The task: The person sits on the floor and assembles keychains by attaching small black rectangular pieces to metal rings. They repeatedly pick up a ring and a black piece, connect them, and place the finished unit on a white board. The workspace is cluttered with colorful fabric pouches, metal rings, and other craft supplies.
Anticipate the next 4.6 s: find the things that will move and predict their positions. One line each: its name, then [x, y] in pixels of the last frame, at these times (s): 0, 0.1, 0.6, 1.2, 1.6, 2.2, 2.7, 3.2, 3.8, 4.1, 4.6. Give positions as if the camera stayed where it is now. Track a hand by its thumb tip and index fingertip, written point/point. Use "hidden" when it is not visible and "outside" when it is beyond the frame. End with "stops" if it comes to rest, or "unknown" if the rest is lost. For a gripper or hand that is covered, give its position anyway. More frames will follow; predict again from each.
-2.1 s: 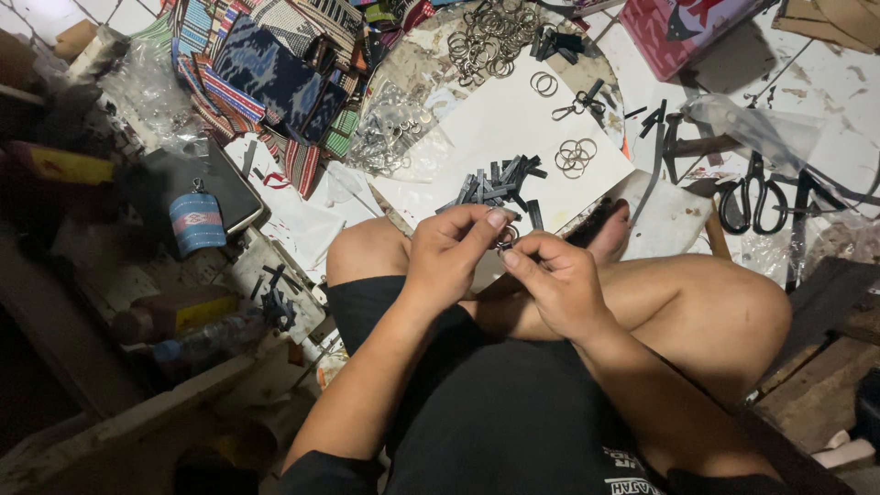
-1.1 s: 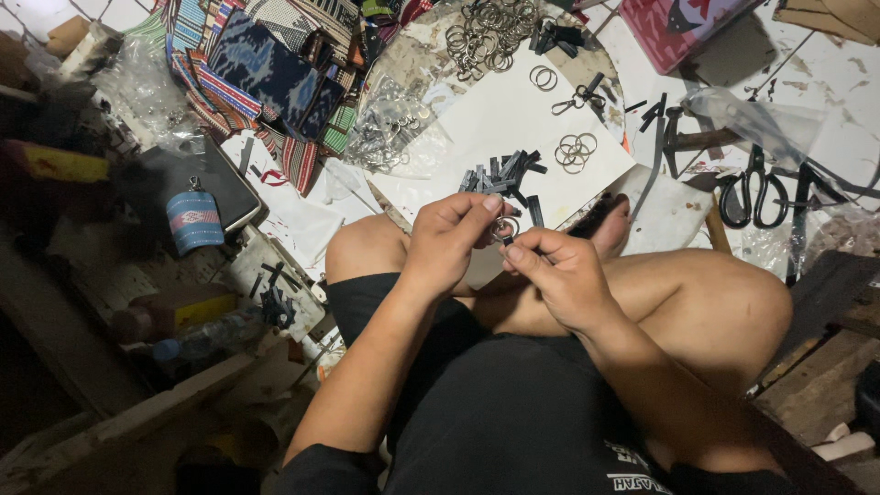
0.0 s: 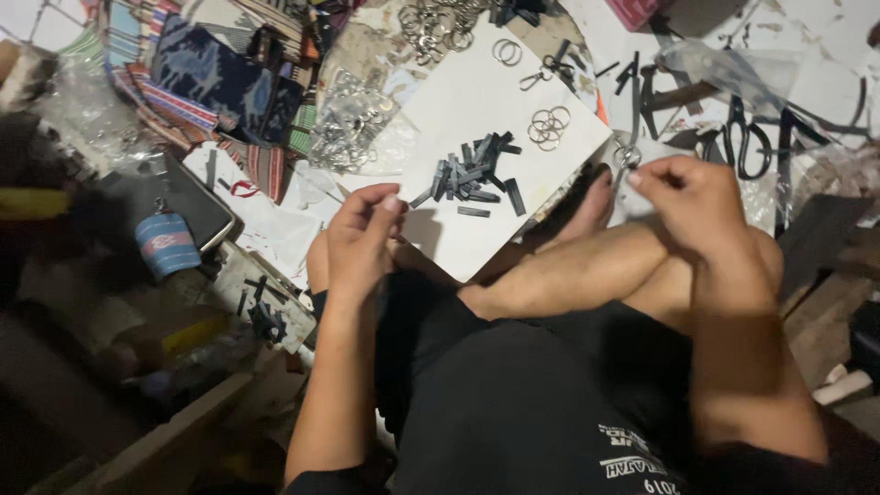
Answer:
silver swivel clasp: hidden hidden hidden hidden hidden hidden hidden [388, 120] [409, 201] [422, 254] [405, 250]
left hand: [394, 200]/[396, 190] [390, 204]/[391, 194] [394, 220]/[389, 205] [360, 223]/[353, 208] [378, 222]/[341, 193] [398, 215]/[332, 167] [397, 217]/[336, 170] [389, 216]/[332, 178] [438, 268]/[434, 246] [423, 261]/[420, 251] [414, 249]/[408, 241]
right hand: [634, 175]/[638, 174] [635, 176]/[638, 180] [581, 196]/[588, 194] [611, 145]/[611, 139] [433, 169]/[424, 154] [385, 140]/[387, 132] [386, 135]/[392, 136] [393, 129]/[394, 120] [433, 260]/[431, 262] [518, 216]/[509, 206] [481, 219]/[481, 217]

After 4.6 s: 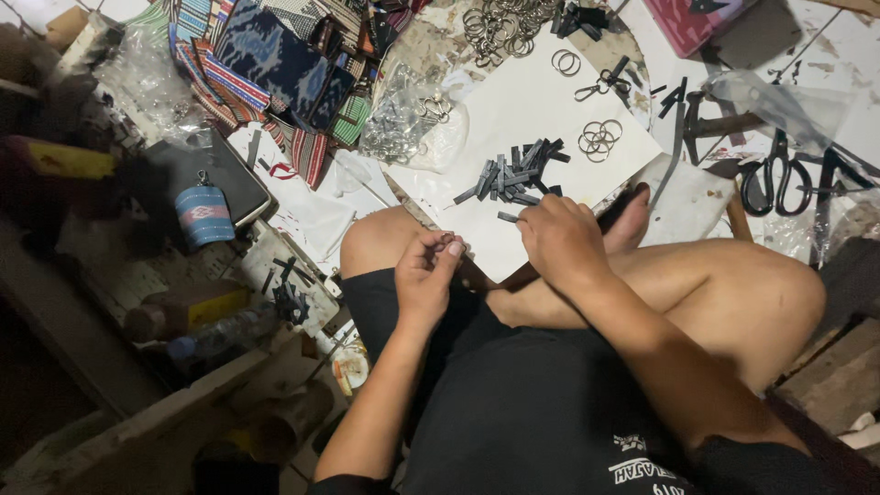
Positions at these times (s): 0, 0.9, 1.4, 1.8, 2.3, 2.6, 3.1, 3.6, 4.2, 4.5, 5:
silver swivel clasp: [445, 243] [500, 246] [502, 251] [497, 258] [491, 257] [491, 252] [492, 250] [491, 267] [480, 256] [483, 263] [481, 253]
small black strip: [510, 217] [517, 250] [522, 255] [533, 259] [535, 259] [535, 256] [537, 253] [537, 262] [517, 252] [526, 263] [522, 251]
left hand: [455, 244]/[449, 236] [496, 242]/[500, 226] [513, 251]/[510, 236] [529, 262]/[515, 248] [525, 260]/[508, 247] [517, 251]/[509, 242] [511, 247]/[507, 243] [527, 271]/[507, 259] [509, 257]/[502, 241] [517, 266]/[509, 248] [512, 254]/[502, 236]
right hand: [523, 222]/[524, 220] [522, 254]/[518, 241] [532, 262]/[530, 248] [539, 260]/[543, 242] [533, 273]/[541, 264] [541, 266]/[549, 264] [545, 261]/[556, 260] [539, 270]/[552, 270] [557, 246]/[555, 239] [539, 263]/[542, 245] [543, 258]/[545, 246]

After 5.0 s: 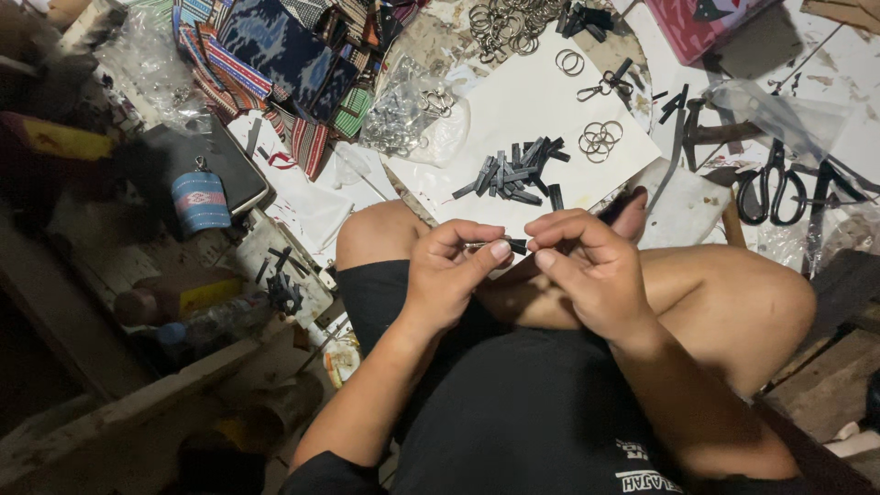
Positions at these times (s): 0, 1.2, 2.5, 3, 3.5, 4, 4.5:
silver swivel clasp: [476, 246] [380, 240] [477, 212] [484, 226] [477, 225] [488, 240] [501, 247]
small black strip: [517, 246] [402, 231] [521, 202] [520, 206] [518, 210] [533, 231] [541, 239]
metal split ring: [572, 63] [570, 55] [532, 207] [523, 226] [504, 225] [525, 243] [540, 248]
left hand: [507, 248]/[498, 231] [389, 235]/[383, 230] [503, 209]/[490, 192] [516, 220]/[500, 204] [511, 219]/[493, 206] [525, 239]/[506, 224] [535, 252]/[523, 231]
right hand: [537, 253]/[540, 241] [569, 79]/[581, 52] [536, 221]/[546, 199] [528, 234]/[528, 227] [542, 229]/[552, 211] [542, 237]/[546, 222] [546, 241]/[551, 235]

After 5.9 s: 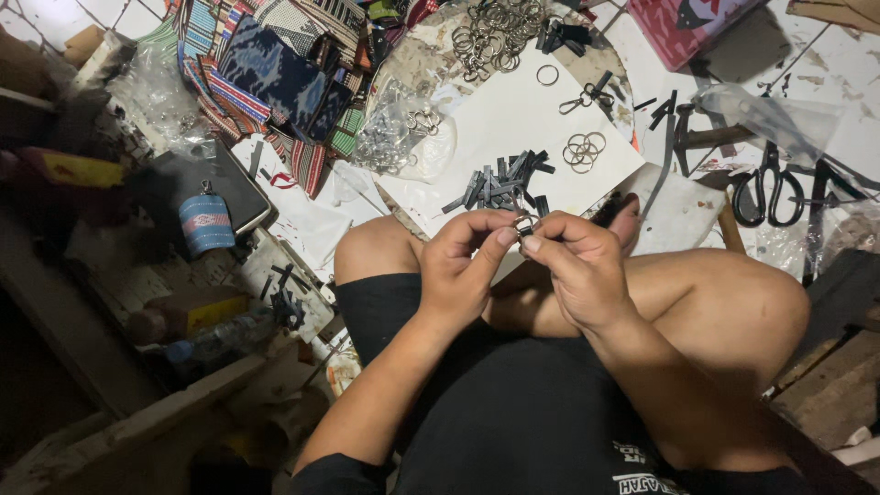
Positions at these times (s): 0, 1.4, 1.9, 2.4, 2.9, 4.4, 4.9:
silver swivel clasp: [512, 230] [505, 220] [504, 220] [502, 234] [501, 246] [493, 243] hidden
metal split ring: [524, 224] [511, 226] [511, 225] [511, 229] [510, 233] [500, 239] hidden
left hand: [509, 230]/[507, 223] [511, 241]/[486, 206] [509, 239]/[495, 201] [507, 239]/[510, 226] [515, 255]/[504, 215] [486, 224]/[488, 225] [503, 237]/[494, 228]
right hand: [524, 242]/[531, 244] [521, 241]/[518, 245] [519, 247]/[522, 253] [520, 250]/[523, 260] [511, 245]/[512, 249] [505, 256]/[507, 261] [508, 258]/[516, 268]

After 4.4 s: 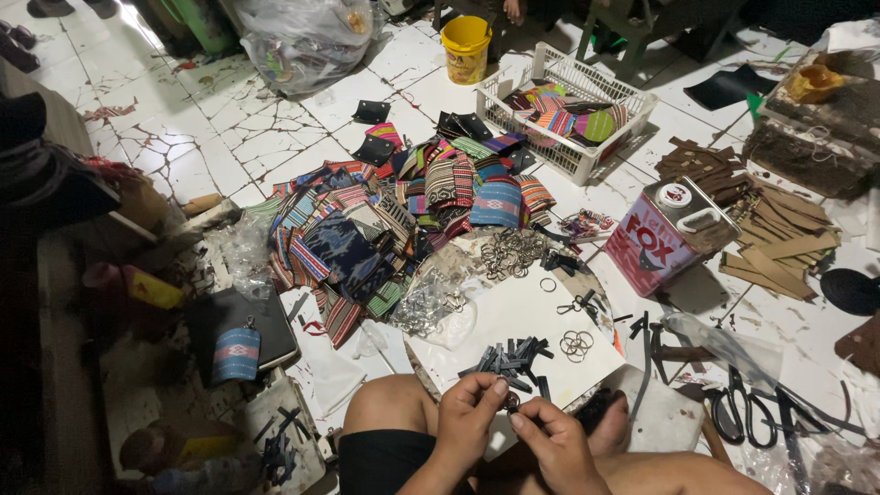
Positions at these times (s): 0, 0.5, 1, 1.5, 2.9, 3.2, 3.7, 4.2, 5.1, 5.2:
left hand: [502, 385]/[503, 387] [515, 400]/[507, 391] [509, 400]/[500, 389] [453, 399]/[447, 388] [462, 389]/[461, 380] [443, 373]/[442, 365] [469, 360]/[464, 349] [477, 376]/[472, 362] [472, 374]/[466, 358] [470, 373]/[463, 356]
right hand: [515, 418]/[516, 425] [518, 420]/[525, 432] [521, 424]/[519, 431] outside [587, 432]/[600, 399] [582, 410]/[613, 399] [574, 407]/[594, 396] [616, 402]/[624, 403] [604, 314]/[592, 305] [605, 315]/[594, 302]

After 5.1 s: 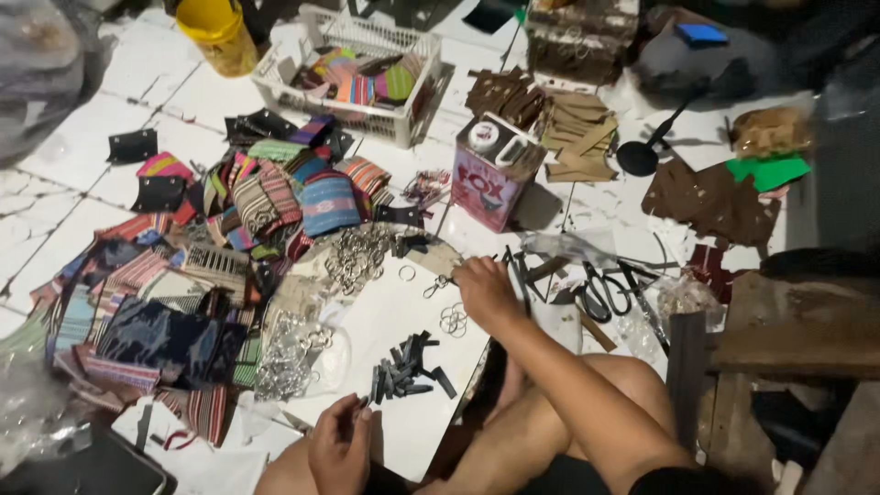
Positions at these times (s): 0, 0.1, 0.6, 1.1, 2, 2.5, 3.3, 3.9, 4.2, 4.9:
silver swivel clasp: hidden hidden hidden hidden hidden [322, 354] [355, 422] [355, 422] [367, 421] [404, 419]
small black strip: [444, 382] [444, 382] [444, 382] [444, 382] [444, 382] [444, 382] [444, 382] [444, 382] [440, 373] [444, 359]
left hand: [365, 411]/[353, 397] [363, 411]/[348, 397] [355, 394]/[343, 381] [314, 380]/[304, 359] [336, 344]/[315, 338] [311, 360]/[314, 356] [341, 419]/[338, 404] [341, 416]/[339, 405] [357, 417]/[356, 406] [403, 413]/[404, 401]
right hand: [465, 282]/[452, 276] [465, 283]/[452, 274] [423, 330]/[425, 311] [456, 316]/[454, 318] [486, 320]/[484, 315] [477, 324]/[473, 320] [423, 369]/[415, 359] [454, 362]/[445, 350] [448, 385]/[436, 357] [452, 362]/[447, 356]

